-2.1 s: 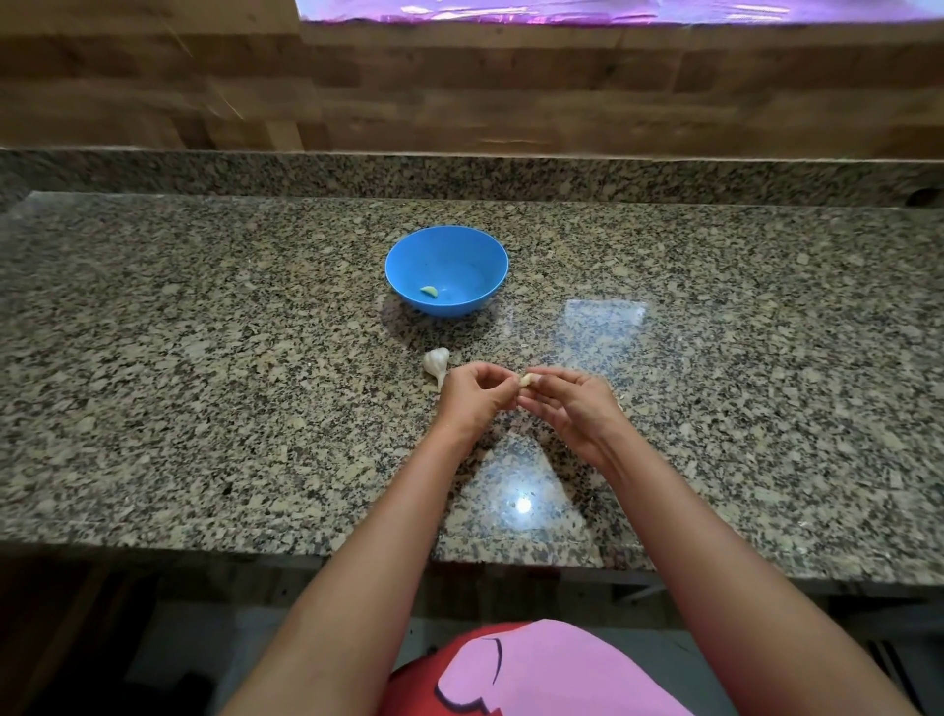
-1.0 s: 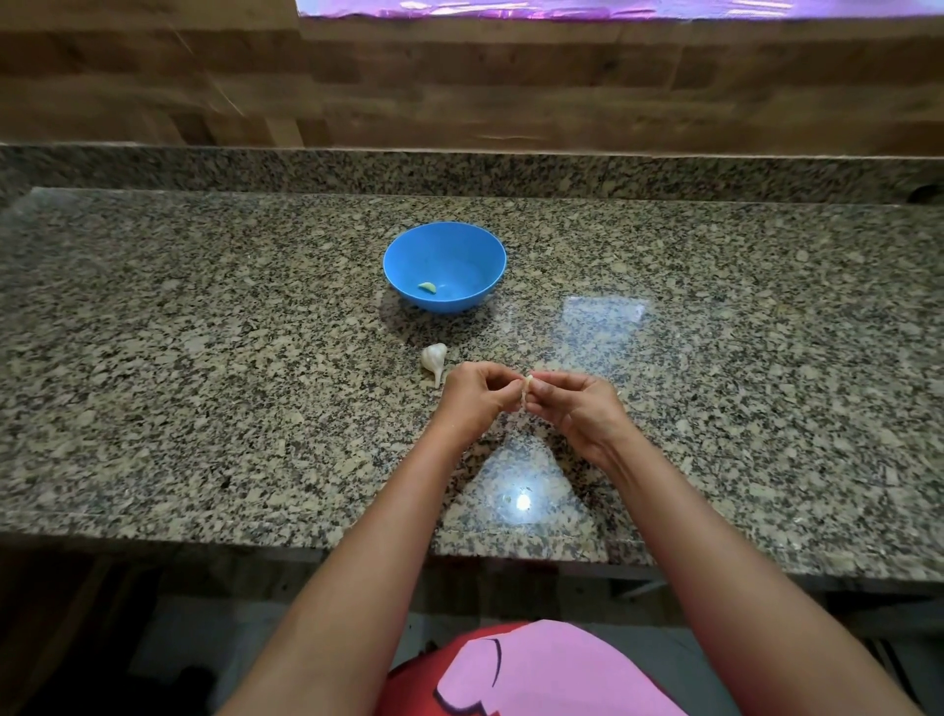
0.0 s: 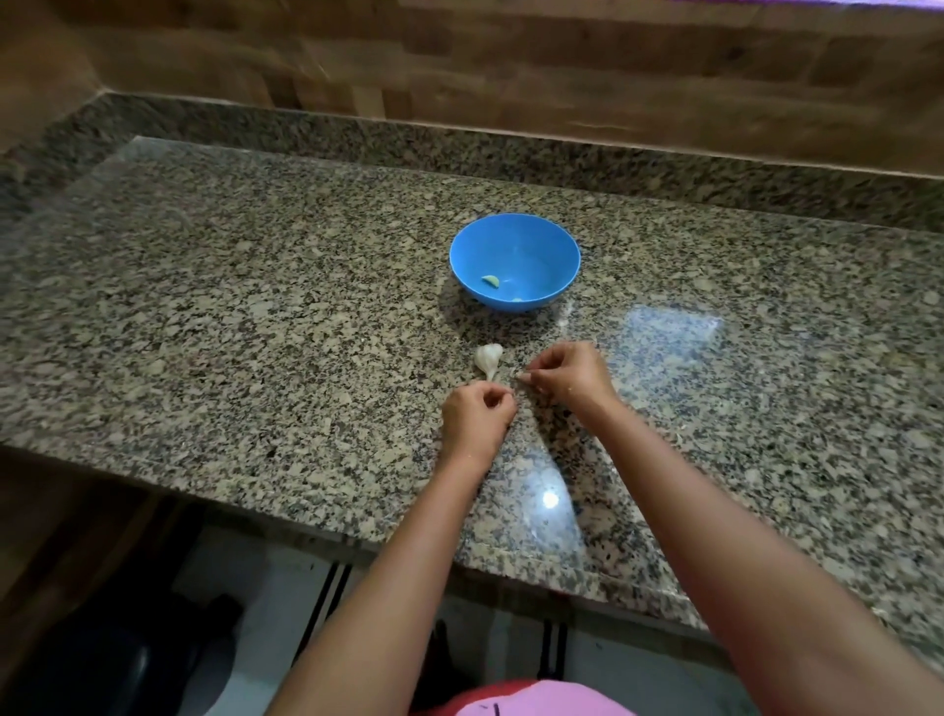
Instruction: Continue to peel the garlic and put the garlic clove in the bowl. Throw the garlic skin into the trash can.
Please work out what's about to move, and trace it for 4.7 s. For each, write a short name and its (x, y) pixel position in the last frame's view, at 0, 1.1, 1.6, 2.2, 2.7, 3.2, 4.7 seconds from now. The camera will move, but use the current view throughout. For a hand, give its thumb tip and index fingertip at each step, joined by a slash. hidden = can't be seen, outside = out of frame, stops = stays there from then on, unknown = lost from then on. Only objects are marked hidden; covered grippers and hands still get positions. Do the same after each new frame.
bunch of garlic skins: hidden (545, 435) (528, 448) (534, 432) (556, 410) (557, 425) outside
left hand: (507, 394)/(507, 387) (529, 424)/(541, 414) (504, 431)/(517, 404) (509, 401)/(506, 373) (511, 383)/(509, 375) (507, 407)/(503, 402) outside
right hand: (519, 377)/(526, 376) (577, 442)/(564, 432) (538, 453)/(544, 415) (537, 435)/(531, 437) (567, 406)/(556, 399) (566, 428)/(554, 419) outside

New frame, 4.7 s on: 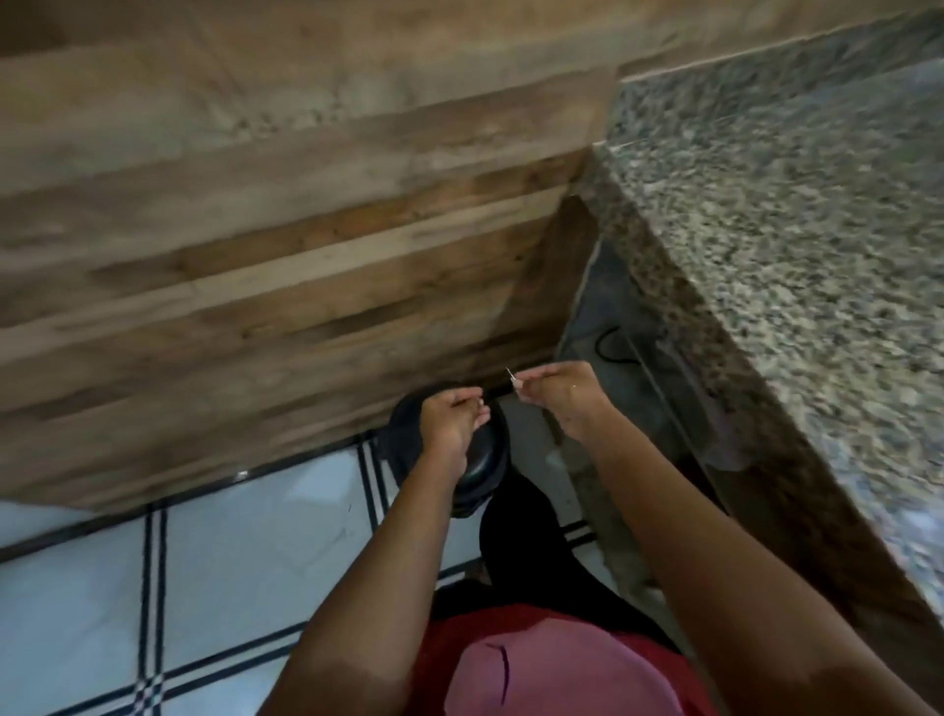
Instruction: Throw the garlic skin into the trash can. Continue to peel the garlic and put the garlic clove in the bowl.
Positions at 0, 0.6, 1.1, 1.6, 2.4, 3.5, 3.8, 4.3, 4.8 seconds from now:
bunch of garlic skins: (515, 381) (480, 392) (443, 397) (444, 392) hidden hidden hidden hidden hidden
right hand: (518, 390)/(517, 388) (486, 391)/(484, 393) (448, 395)/(440, 404) (478, 351)/(461, 370) outside outside outside outside outside

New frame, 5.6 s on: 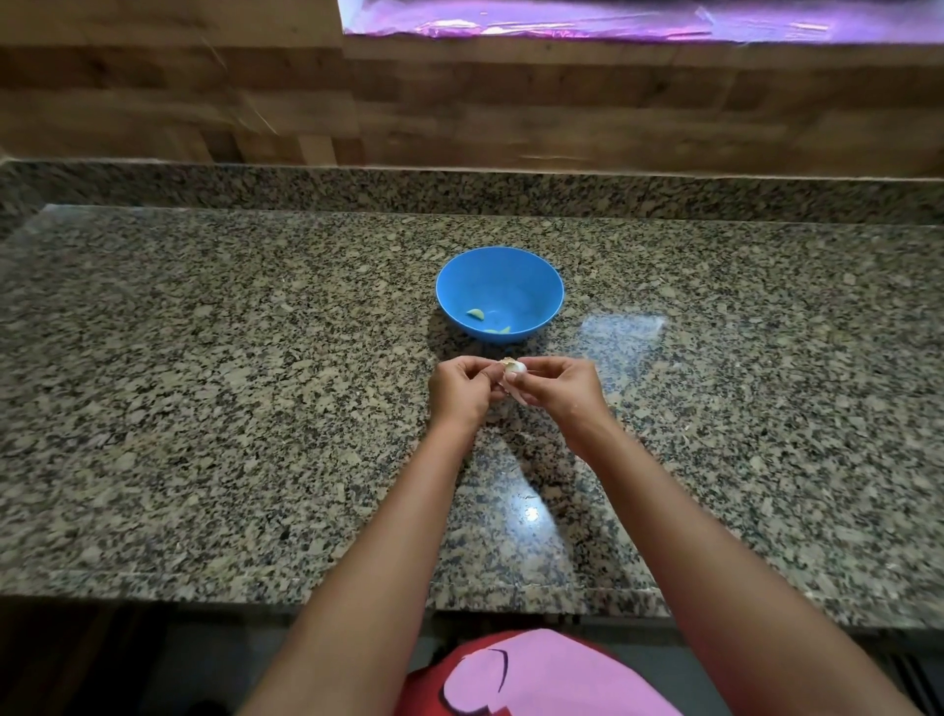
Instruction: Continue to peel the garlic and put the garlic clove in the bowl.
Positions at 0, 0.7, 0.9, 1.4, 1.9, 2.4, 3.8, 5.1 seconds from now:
garlic clove: hidden (493, 390) (499, 402) (572, 417) (602, 438) (598, 442) hidden (607, 409)
left hand: (497, 364)/(502, 368) (495, 403)/(496, 392) (502, 412)/(502, 397) (568, 419)/(568, 406) (570, 435)/(563, 410) (566, 438)/(553, 404) (597, 472)/(576, 418) (606, 405)/(599, 404)
right hand: (505, 374)/(510, 365) (497, 382)/(509, 367) (513, 384)/(519, 371) (570, 416)/(566, 426) (594, 437)/(597, 437) (592, 434)/(598, 433) (597, 442)/(591, 439) (609, 409)/(597, 414)

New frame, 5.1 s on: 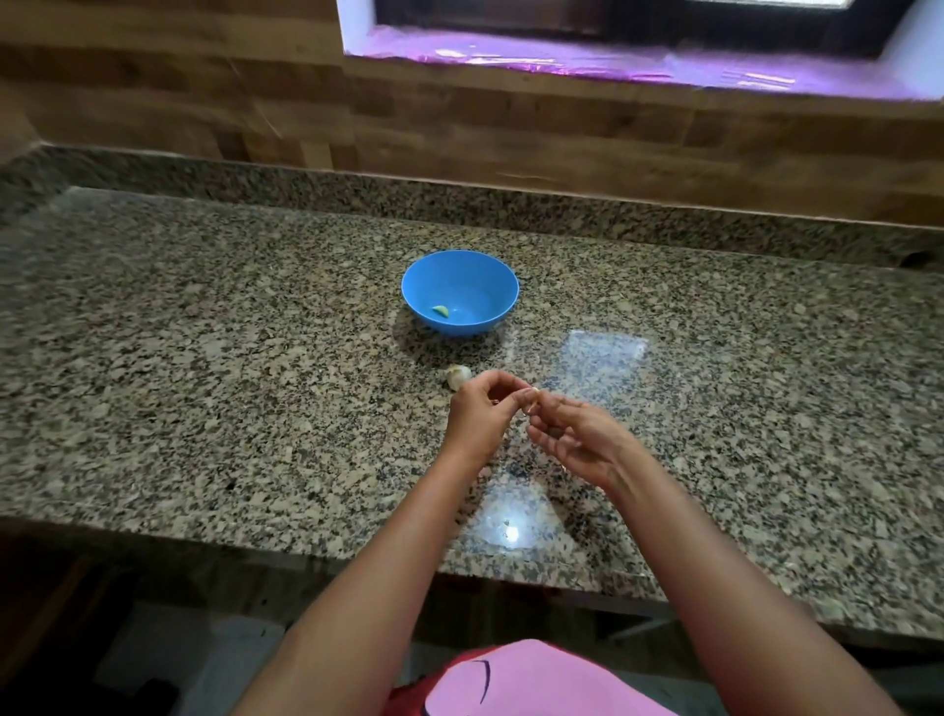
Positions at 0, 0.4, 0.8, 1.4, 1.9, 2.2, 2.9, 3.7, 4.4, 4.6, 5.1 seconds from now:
left hand: (535, 392)/(528, 391) (533, 392)/(533, 385) (530, 395)/(529, 388) (526, 388)/(526, 391) (531, 399)/(535, 399) (527, 401)/(529, 405) (536, 401)/(534, 396) (532, 398)/(530, 394) (522, 412)/(520, 412) (525, 402)/(531, 397) (536, 399)/(534, 396)
right hand: (538, 396)/(526, 399) (534, 392)/(522, 397) (531, 395)/(523, 392) (528, 399)/(524, 390) (538, 403)/(529, 398) (536, 415)/(529, 405) (543, 399)/(536, 401) (537, 399)/(532, 398) (547, 395)/(539, 386) (543, 407)/(534, 396) (537, 402)/(530, 395)

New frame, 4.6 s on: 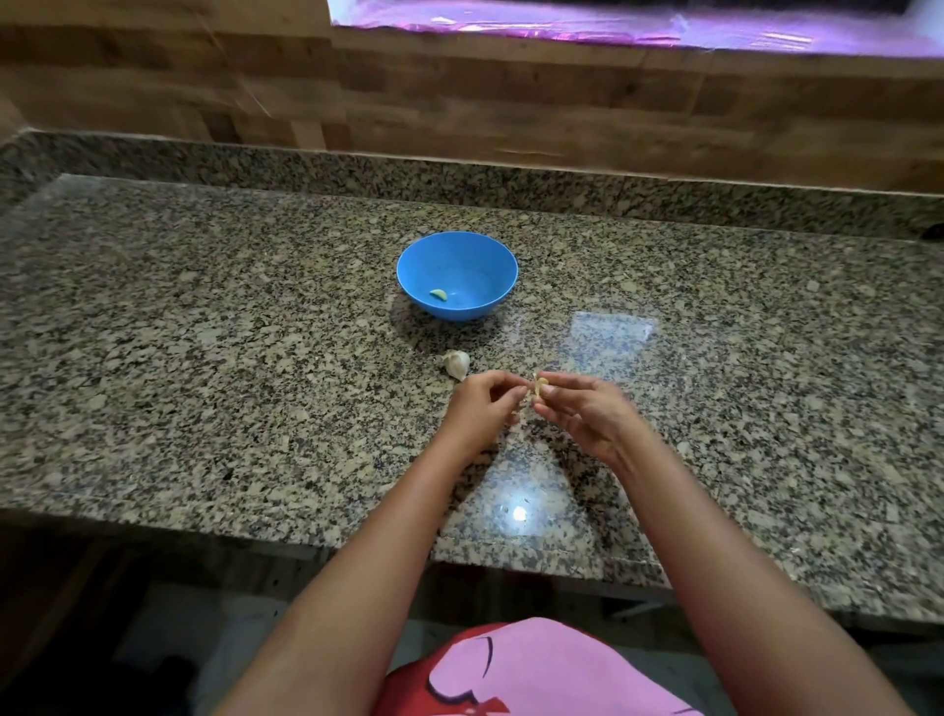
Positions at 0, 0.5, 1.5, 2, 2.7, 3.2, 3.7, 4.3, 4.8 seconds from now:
left hand: (524, 389)/(530, 382) (535, 385)/(533, 382) (533, 389)/(530, 391) (529, 398)/(522, 388) (529, 396)/(532, 391) (522, 383)/(525, 388) (523, 390)/(527, 393) (511, 397)/(510, 396) (530, 400)/(530, 396)
right hand: (543, 393)/(534, 382) (536, 389)/(529, 381) (537, 390)/(533, 384) (534, 385)/(529, 385) (538, 394)/(535, 386) (531, 386)/(532, 382) (540, 390)/(531, 386) (541, 401)/(531, 392) (536, 409)/(534, 401)

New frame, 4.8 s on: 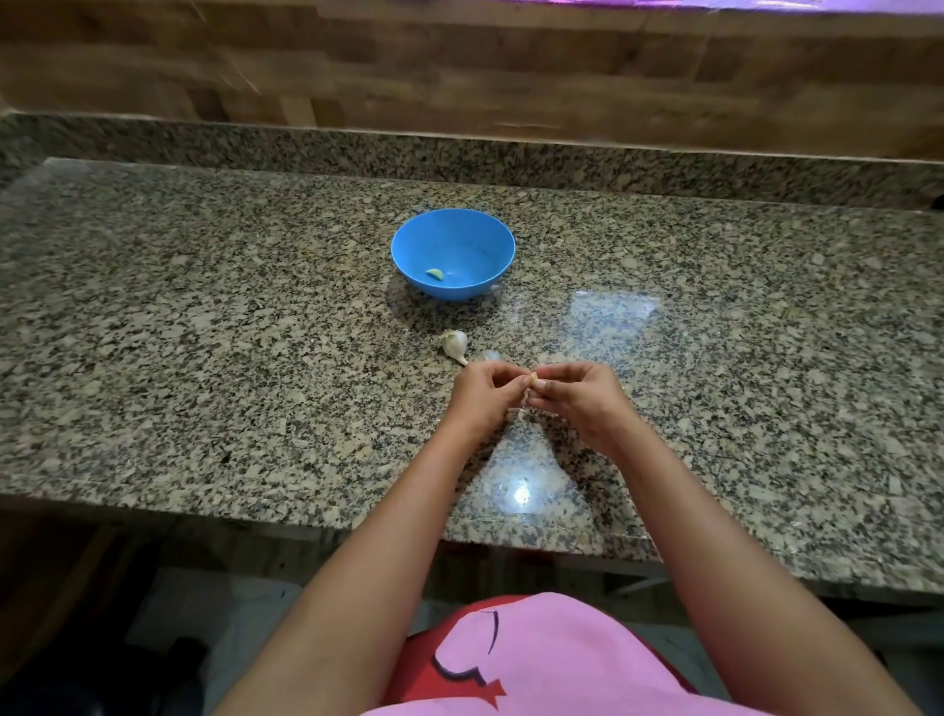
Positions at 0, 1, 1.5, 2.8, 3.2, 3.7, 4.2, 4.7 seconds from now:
garlic clove: (534, 381) (528, 377) (531, 373) (542, 360) stops

